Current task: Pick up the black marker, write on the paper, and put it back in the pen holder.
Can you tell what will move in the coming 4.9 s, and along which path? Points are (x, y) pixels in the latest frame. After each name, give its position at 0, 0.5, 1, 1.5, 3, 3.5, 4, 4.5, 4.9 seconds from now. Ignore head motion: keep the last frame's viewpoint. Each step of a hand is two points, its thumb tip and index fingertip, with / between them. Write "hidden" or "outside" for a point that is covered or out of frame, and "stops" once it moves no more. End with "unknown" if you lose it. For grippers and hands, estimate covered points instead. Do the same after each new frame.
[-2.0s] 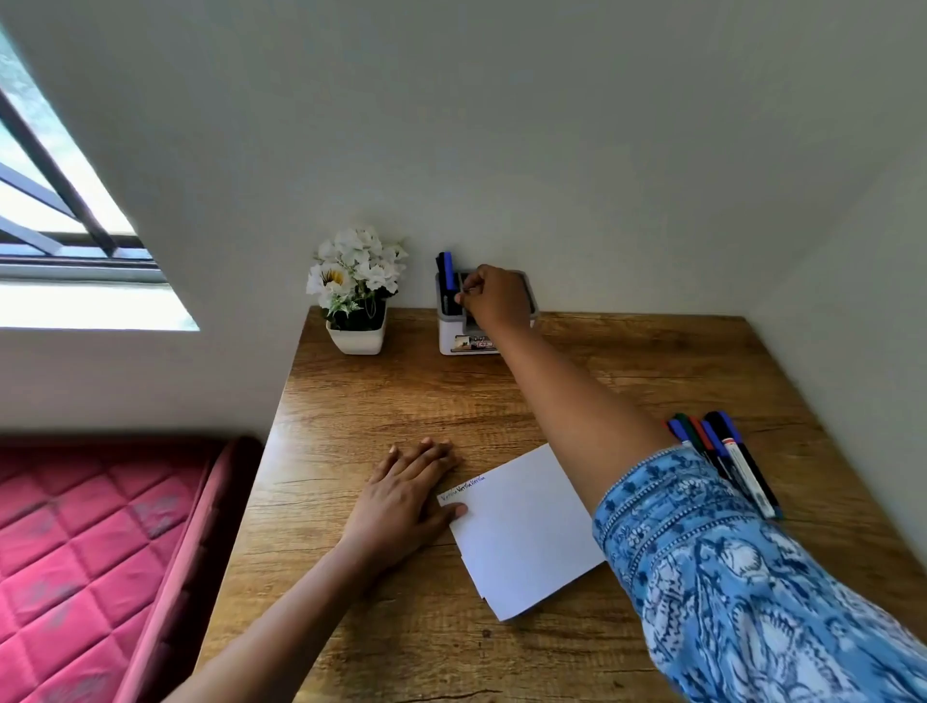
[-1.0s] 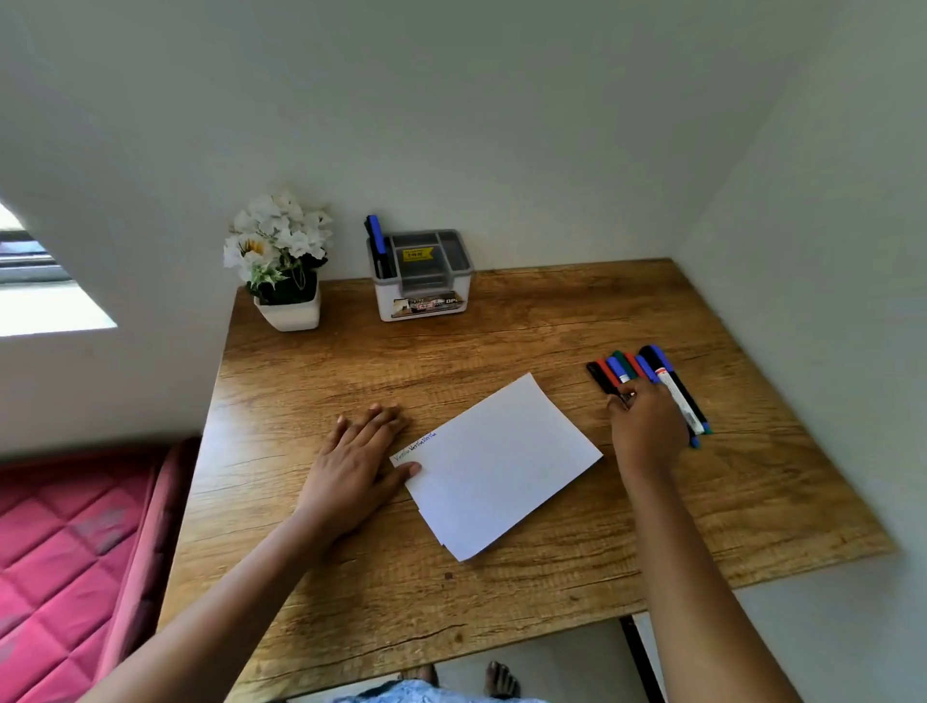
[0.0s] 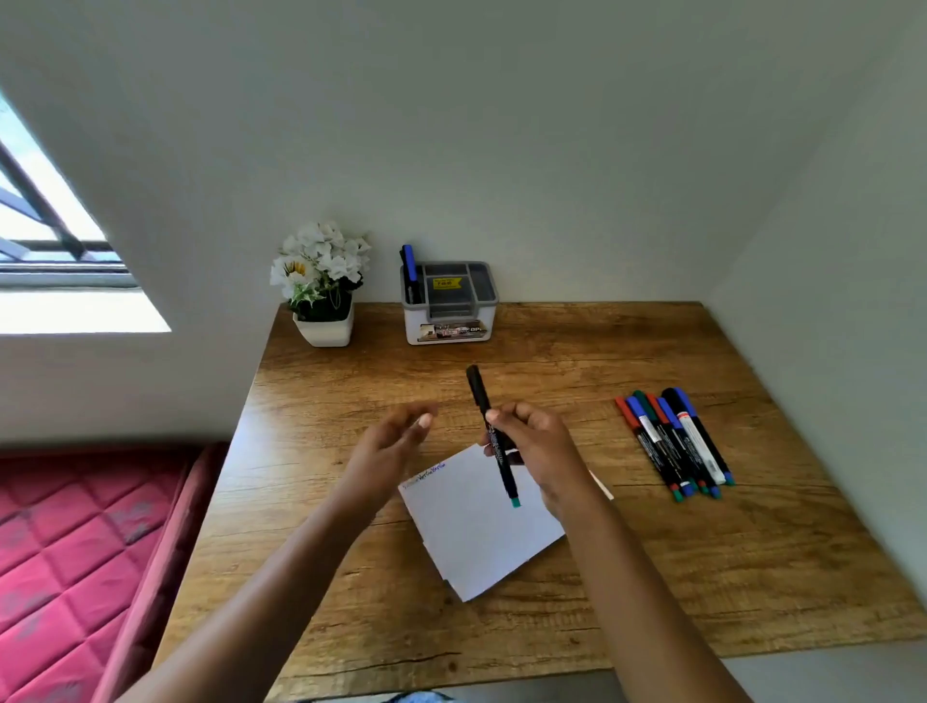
black marker: (495, 439) (443, 425) (454, 457) (503, 404) (493, 450) stops
black marker cap: (477, 384) (418, 389) (326, 368) (414, 472) (432, 496) stops
left hand: (431, 418)/(441, 407) (409, 372)/(428, 376) (313, 353)/(331, 349) (425, 477)/(430, 466) (433, 504)/(439, 490) stops
right hand: (489, 411)/(484, 424) (435, 396)/(428, 420) (441, 424)/(433, 443) (489, 419)/(467, 399) (454, 460)/(453, 457) stops

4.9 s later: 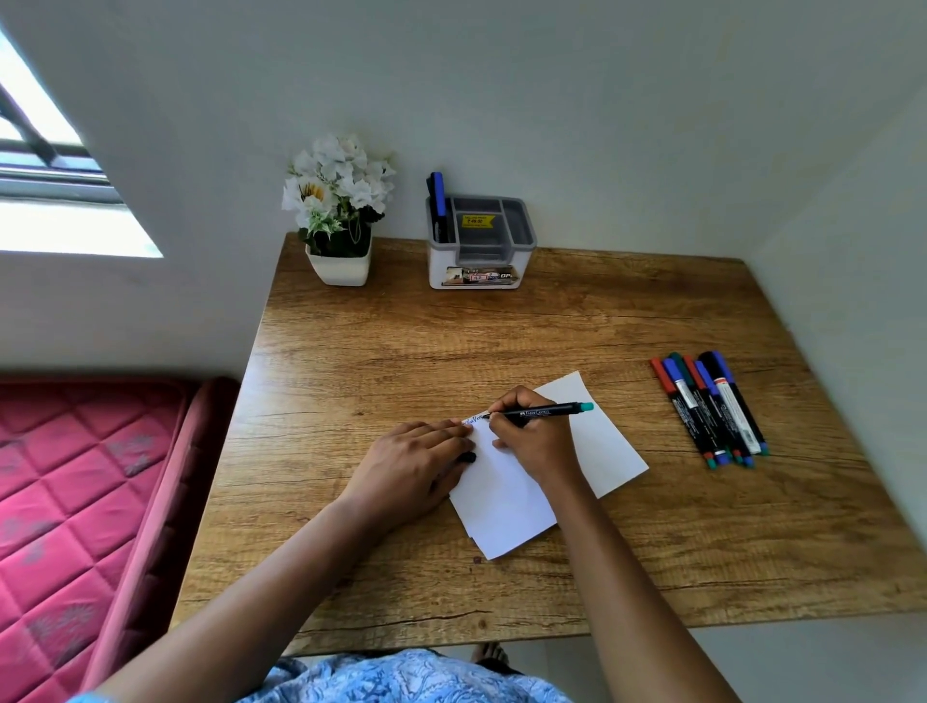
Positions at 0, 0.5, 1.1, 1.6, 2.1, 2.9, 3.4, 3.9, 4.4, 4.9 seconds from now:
black marker: (540, 412) (542, 414) (555, 406) (567, 399) (555, 390) (525, 373) (496, 396) (515, 245) (439, 192) (432, 212)
black marker cap: (465, 458) (465, 458) (465, 458) (440, 387) (442, 363) (458, 349) (448, 355) (549, 195) (435, 160) (422, 186)
left hand: (464, 463)/(466, 448) (463, 463)/(467, 448) (465, 461)/(469, 449) (436, 375)/(447, 375) (430, 353)/(445, 351) (459, 347)/(471, 340) (446, 353)/(463, 342) (461, 426)/(448, 374) (458, 420)/(443, 367) (455, 419)/(441, 369)
right hand: (489, 415)/(492, 412) (492, 414)/(494, 414) (502, 407)/(502, 407) (510, 388)/(512, 377) (513, 375)/(517, 374) (490, 361)/(491, 360) (501, 391)/(489, 384) (499, 263)/(505, 249) (437, 215)/(444, 209) (477, 274)/(480, 273)

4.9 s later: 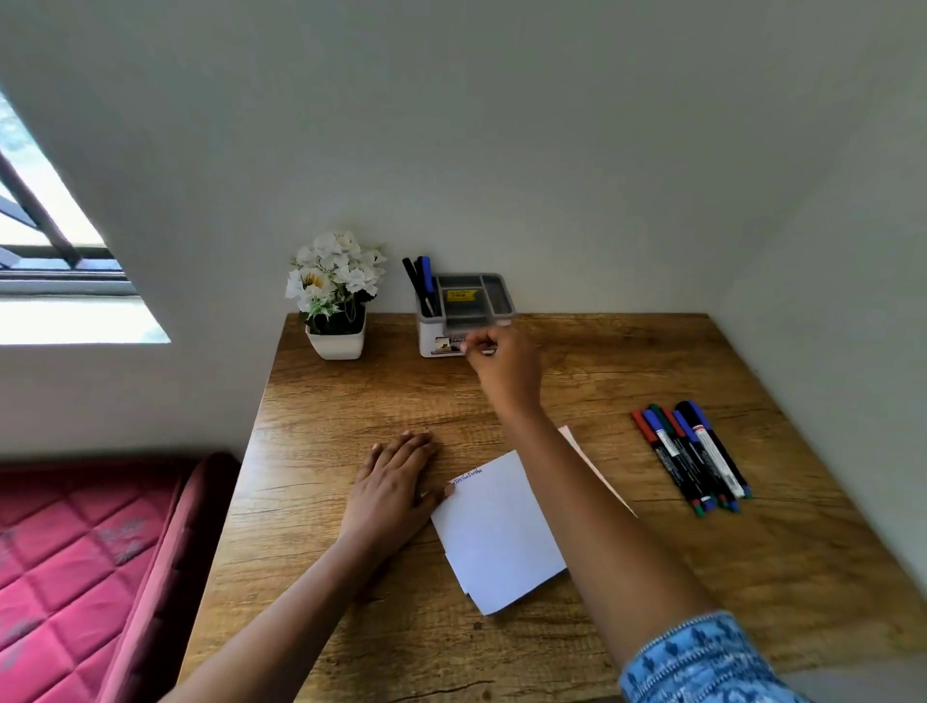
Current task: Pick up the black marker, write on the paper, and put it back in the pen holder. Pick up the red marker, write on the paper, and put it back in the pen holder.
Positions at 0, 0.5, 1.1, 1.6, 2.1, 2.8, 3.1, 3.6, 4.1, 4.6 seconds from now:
red marker: (668, 464) (658, 437) (634, 450) (583, 484) (566, 482) (565, 484) (545, 477) (564, 485) (556, 479) (543, 455)
red marker cap: (643, 426) (648, 424) (614, 430) (550, 428) (536, 451) (524, 451) (510, 444) (441, 437) (460, 472) (457, 472)
small green marker end piece: (701, 513) hidden hidden (645, 558) (649, 551) (654, 541) (634, 537) (655, 546) (629, 526) (608, 500)
left hand: (451, 482)/(436, 434) (456, 484)/(437, 436) (461, 495)/(439, 440) (533, 431)/(543, 426) (508, 429)/(522, 425) (497, 431)/(509, 430) (481, 424)/(495, 427) (422, 414)/(430, 414) (461, 478)/(457, 465) (462, 481)/(459, 468)
right hand: (464, 345)/(466, 343) (658, 443)/(668, 431) (615, 442)/(626, 447) (552, 445)/(543, 459) (543, 456)/(537, 474) (536, 451)/(526, 475) (523, 445)/(512, 467) (543, 455)/(527, 446) (546, 456)/(520, 451) (551, 431)/(504, 439)

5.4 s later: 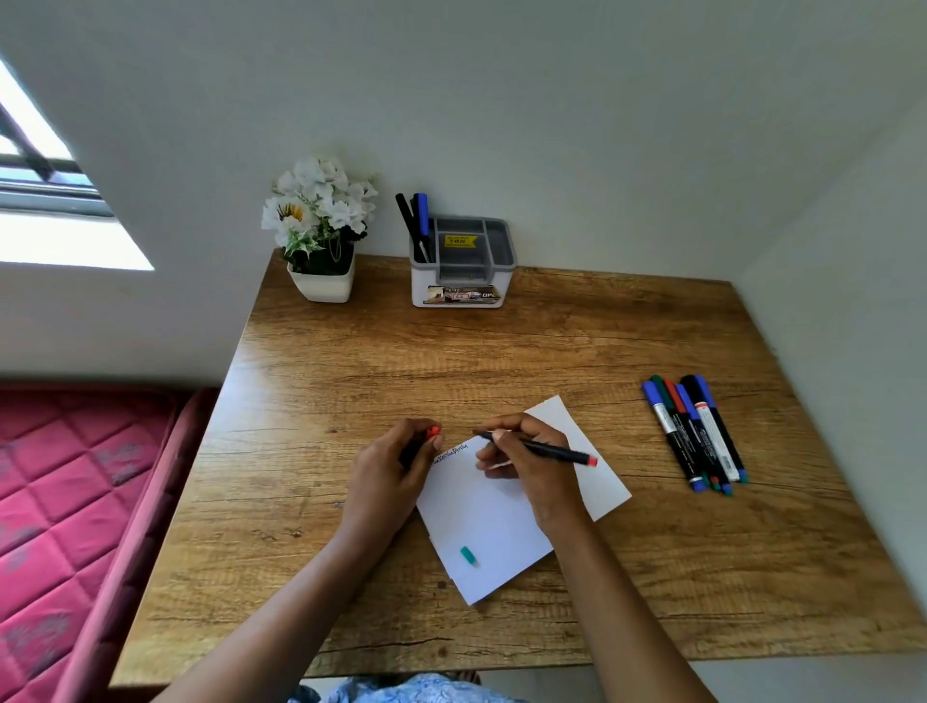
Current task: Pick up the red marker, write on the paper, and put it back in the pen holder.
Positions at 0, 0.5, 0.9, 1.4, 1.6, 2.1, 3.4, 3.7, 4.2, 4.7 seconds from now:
red marker: (539, 448) (525, 449) (523, 447) (528, 448) (523, 447) (524, 446) (529, 445) (528, 447) (553, 421) (547, 428)
red marker cap: (432, 432) (461, 476) (461, 479) (461, 480) (461, 478) (461, 479) (460, 479) (461, 479) (460, 472) (441, 413)
left hand: (440, 438)/(436, 425) (456, 480)/(459, 465) (455, 486)/(462, 465) (454, 487)/(460, 468) (453, 487)/(461, 468) (455, 487)/(461, 468) (454, 486)/(460, 471) (454, 485)/(460, 471) (460, 474)/(465, 460) (422, 405)/(439, 402)
right hand: (493, 431)/(484, 425) (481, 448)/(478, 443) (478, 446)/(475, 445) (481, 447)/(479, 445) (479, 447)/(477, 444) (479, 445)/(480, 443) (486, 441)/(487, 441) (486, 442)/(486, 443) (501, 420)/(501, 416) (511, 414)/(504, 415)

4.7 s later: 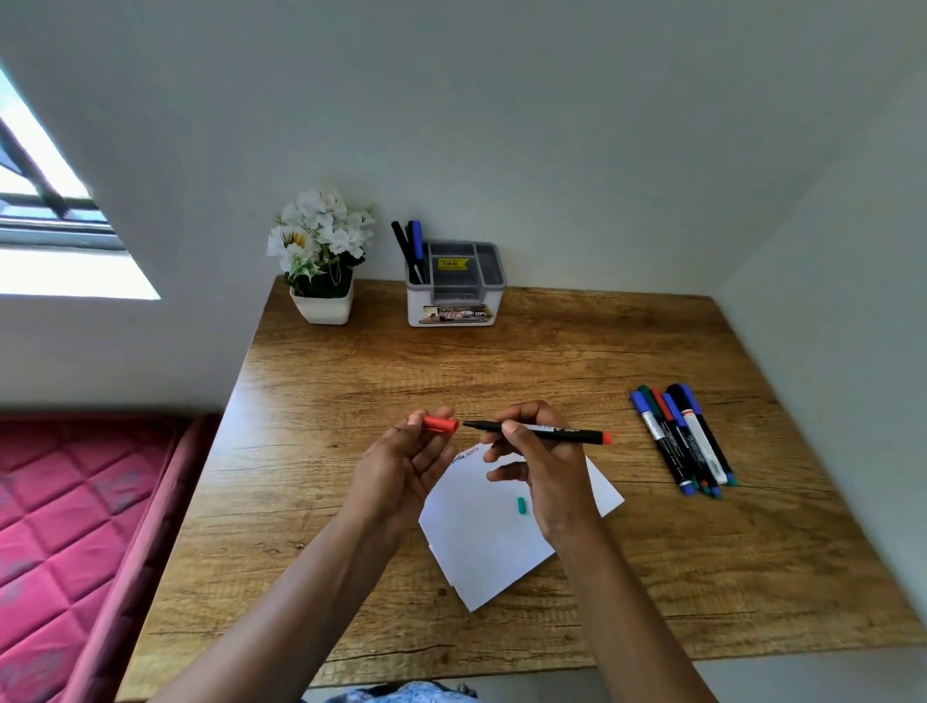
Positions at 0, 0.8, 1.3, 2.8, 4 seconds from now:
red marker: (539, 432) (513, 436) (458, 436) (424, 419) (464, 424)
red marker cap: (439, 423) (457, 426) (411, 436) (373, 417) (413, 440)
small green marker end piece: (521, 506) (521, 506) (521, 506) (488, 423) (529, 406)
left hand: (420, 416)/(437, 413) (441, 418)/(456, 418) (392, 430)/(407, 431) (358, 408)/(371, 409) (417, 440)/(416, 434)
right hand: (504, 420)/(498, 421) (472, 425)/(493, 438) (526, 481)/(536, 481) (481, 431)/(494, 412) (533, 390)/(495, 385)

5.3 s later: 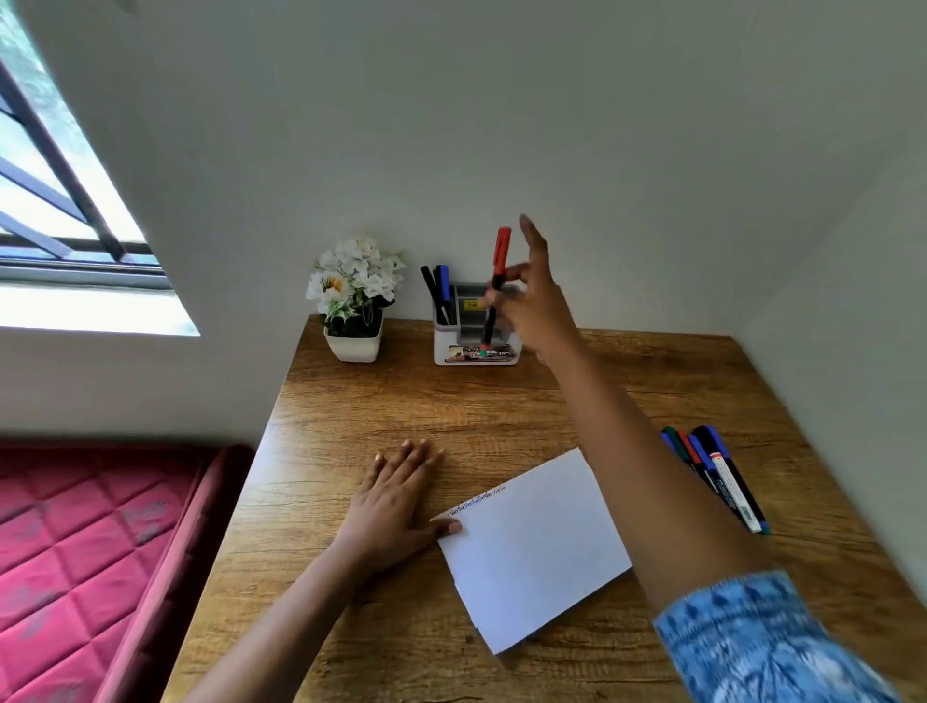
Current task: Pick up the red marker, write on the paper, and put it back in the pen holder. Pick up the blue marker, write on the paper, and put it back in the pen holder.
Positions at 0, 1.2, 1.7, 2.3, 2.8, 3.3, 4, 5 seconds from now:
red marker: (495, 293) (441, 308) stops
red marker cap: (503, 248) (436, 289) stops
blue marker: (691, 488) (691, 488) (687, 477) (546, 493) (539, 515) (622, 446) (568, 487) (566, 484)
blue marker cap: (666, 439) (666, 439) (668, 446) (509, 459) (395, 413) (497, 511) (503, 528) (503, 528)
left hand: (459, 522)/(438, 442) (459, 513)/(433, 438) (463, 521)/(437, 444) (494, 452)/(503, 451) (381, 392)/(402, 396) (503, 512)/(509, 492) (498, 536)/(501, 510) (499, 534)/(501, 514)
right hand: (491, 298)/(520, 221) (520, 365)/(531, 337) (688, 474)/(700, 467) (515, 490)/(533, 483) (503, 501)/(521, 512) (585, 460)/(563, 443) (523, 484)/(529, 486) (525, 482)/(525, 483)

